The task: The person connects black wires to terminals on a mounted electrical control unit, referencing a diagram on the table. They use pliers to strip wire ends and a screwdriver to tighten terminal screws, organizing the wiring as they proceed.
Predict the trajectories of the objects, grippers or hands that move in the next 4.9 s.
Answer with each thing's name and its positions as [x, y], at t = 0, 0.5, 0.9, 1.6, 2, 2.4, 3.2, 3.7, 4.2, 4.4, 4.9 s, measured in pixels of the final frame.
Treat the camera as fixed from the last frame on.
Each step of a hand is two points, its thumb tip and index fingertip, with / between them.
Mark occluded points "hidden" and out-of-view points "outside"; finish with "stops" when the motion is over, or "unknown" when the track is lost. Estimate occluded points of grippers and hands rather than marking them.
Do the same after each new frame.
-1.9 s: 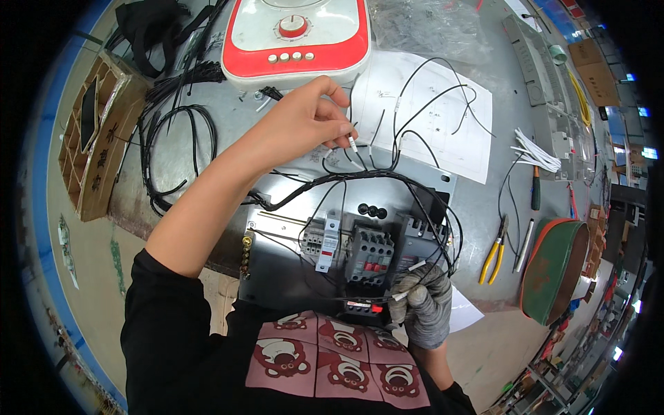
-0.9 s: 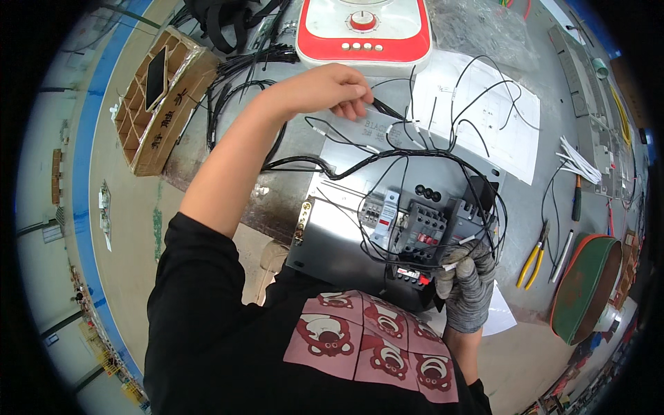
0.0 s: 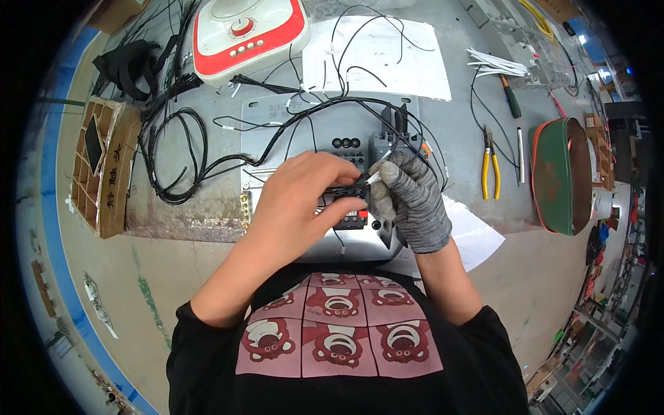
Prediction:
black wire harness with white labels: [322, 106] [321, 106] [325, 103] [345, 99] [345, 98] [350, 97] [336, 96] [342, 94] [334, 98] [332, 99] [328, 101]
left hand: [344, 195]/[345, 175] [343, 177]/[345, 176] [344, 176]/[343, 173] [335, 172]/[334, 172] [333, 170]/[333, 170] [334, 167]/[333, 166] [340, 174]/[341, 173] [339, 172]/[335, 173] stops
right hand: [385, 164]/[376, 175] [383, 161]/[373, 171] [380, 165]/[369, 169] [445, 171]/[445, 165] [427, 153]/[431, 150] [439, 150]/[442, 148] [458, 156]/[458, 154] [473, 153]/[464, 149] [475, 148]/[474, 142] [454, 159]/[444, 154] [398, 142]/[392, 149]

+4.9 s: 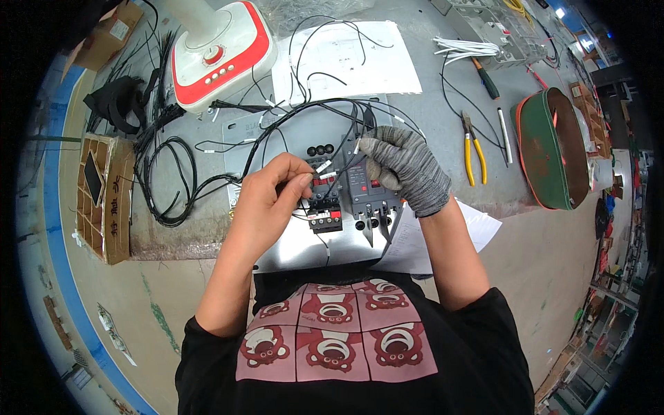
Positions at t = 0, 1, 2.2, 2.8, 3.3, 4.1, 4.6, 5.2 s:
black wire harness with white labels: [290, 114] [298, 109] [304, 107] [308, 106] [307, 106] [312, 105] [309, 107] [290, 114]
left hand: [307, 178]/[306, 182] [328, 183]/[329, 179] [338, 168]/[337, 167] [346, 167]/[345, 166] [341, 164]/[340, 165] [350, 172]/[348, 173] [352, 173]/[349, 172] [325, 161]/[321, 154]
right hand: [363, 141]/[360, 149] [369, 136]/[363, 145] [406, 142]/[405, 136] [389, 152]/[375, 156] [373, 147]/[365, 160] [386, 147]/[371, 160] [376, 146]/[367, 156] [390, 145]/[382, 156]

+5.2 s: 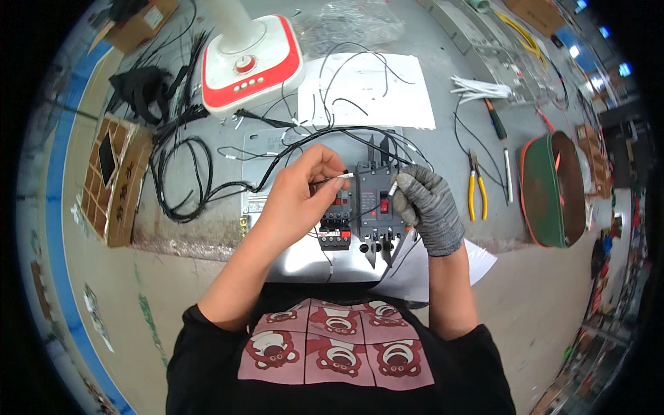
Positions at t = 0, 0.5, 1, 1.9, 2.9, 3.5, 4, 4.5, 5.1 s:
black wire harness with white labels: [314, 135] [309, 138] [308, 137] [336, 127] [345, 134] [318, 133] [319, 137] [288, 144] [263, 187]
left hand: [341, 183]/[339, 176] [339, 179]/[342, 175] [330, 181]/[333, 176] [311, 203]/[314, 197] [400, 189]/[406, 179] [390, 176]/[400, 164] [302, 163]/[307, 155] [304, 174]/[315, 155] [311, 205]/[314, 201]
right hand: [401, 176]/[393, 184] [404, 173]/[398, 183] [410, 169]/[403, 179] [402, 182]/[407, 178] [414, 193]/[411, 184] [414, 153]/[410, 149] [366, 126]/[368, 122] [345, 130]/[349, 132] [321, 203]/[322, 206]

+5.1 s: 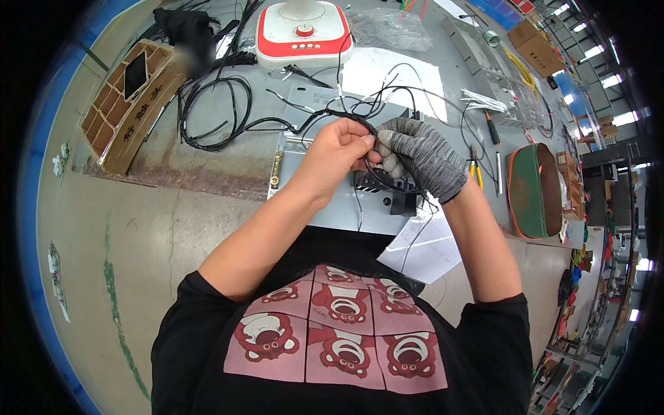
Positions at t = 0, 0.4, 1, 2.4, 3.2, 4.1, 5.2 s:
black wire harness with white labels: [330, 112] [319, 113] [323, 117] [337, 109] [346, 109] [366, 105] [342, 114]
left hand: [372, 135]/[371, 135] [346, 140]/[346, 153] [364, 147]/[368, 140] [362, 134]/[364, 143] [369, 128]/[369, 150] [379, 102]/[380, 120] [370, 158]/[363, 163]
right hand: [382, 133]/[377, 140] [356, 145]/[355, 140] [376, 142]/[372, 141] [375, 137]/[379, 135] [379, 121]/[377, 137] [400, 148]/[386, 150] [378, 154]/[378, 151]

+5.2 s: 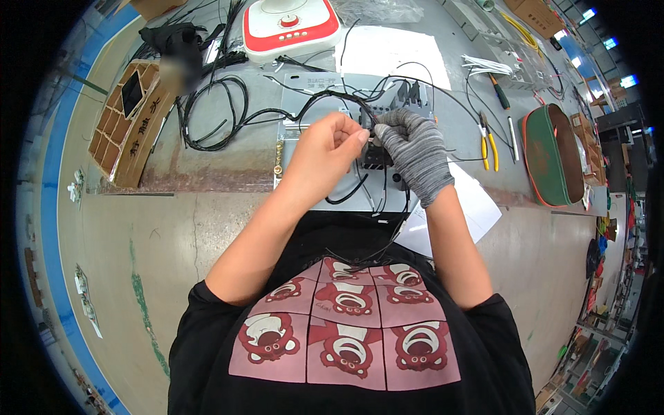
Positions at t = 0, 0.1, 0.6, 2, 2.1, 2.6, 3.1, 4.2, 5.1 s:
black wire harness with white labels: [332, 93] [329, 93] [361, 91] [377, 101] [377, 103] [365, 103] [356, 108] [341, 112] [348, 107]
left hand: [366, 133]/[360, 140] [377, 141]/[374, 147] [367, 98]/[367, 87] [366, 105]/[376, 98] [367, 106]/[377, 100] [344, 96]/[364, 94] [326, 107]/[344, 106] [304, 127]/[321, 114] [331, 103]/[338, 95]
right hand: [377, 129]/[378, 126] [379, 132]/[380, 121] [391, 111]/[392, 104] [403, 153]/[406, 125] [402, 159]/[403, 132] [399, 161]/[397, 138] [402, 155]/[399, 134] [396, 116]/[380, 109] [379, 116]/[375, 109]

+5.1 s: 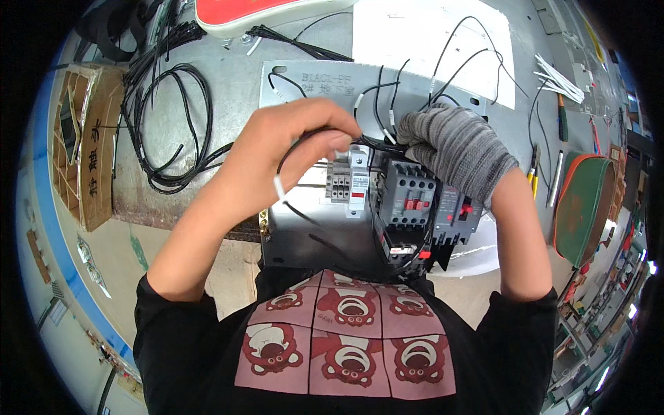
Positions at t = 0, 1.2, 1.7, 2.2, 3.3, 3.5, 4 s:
black wire harness with white labels: [368, 142] [379, 154] [396, 154] [396, 152] [388, 141] [370, 139] [370, 152]
left hand: [341, 156]/[354, 140] [351, 179]/[358, 147] [365, 185]/[378, 157] [364, 167]/[376, 158] [333, 143]/[371, 131] [302, 142]/[337, 126] [319, 161]/[347, 146]
right hand: [412, 150]/[408, 132] [430, 143]/[407, 134] [446, 174]/[435, 158] [431, 160]/[425, 141] [422, 151]/[414, 141] [418, 147]/[409, 138] [405, 145]/[395, 137]

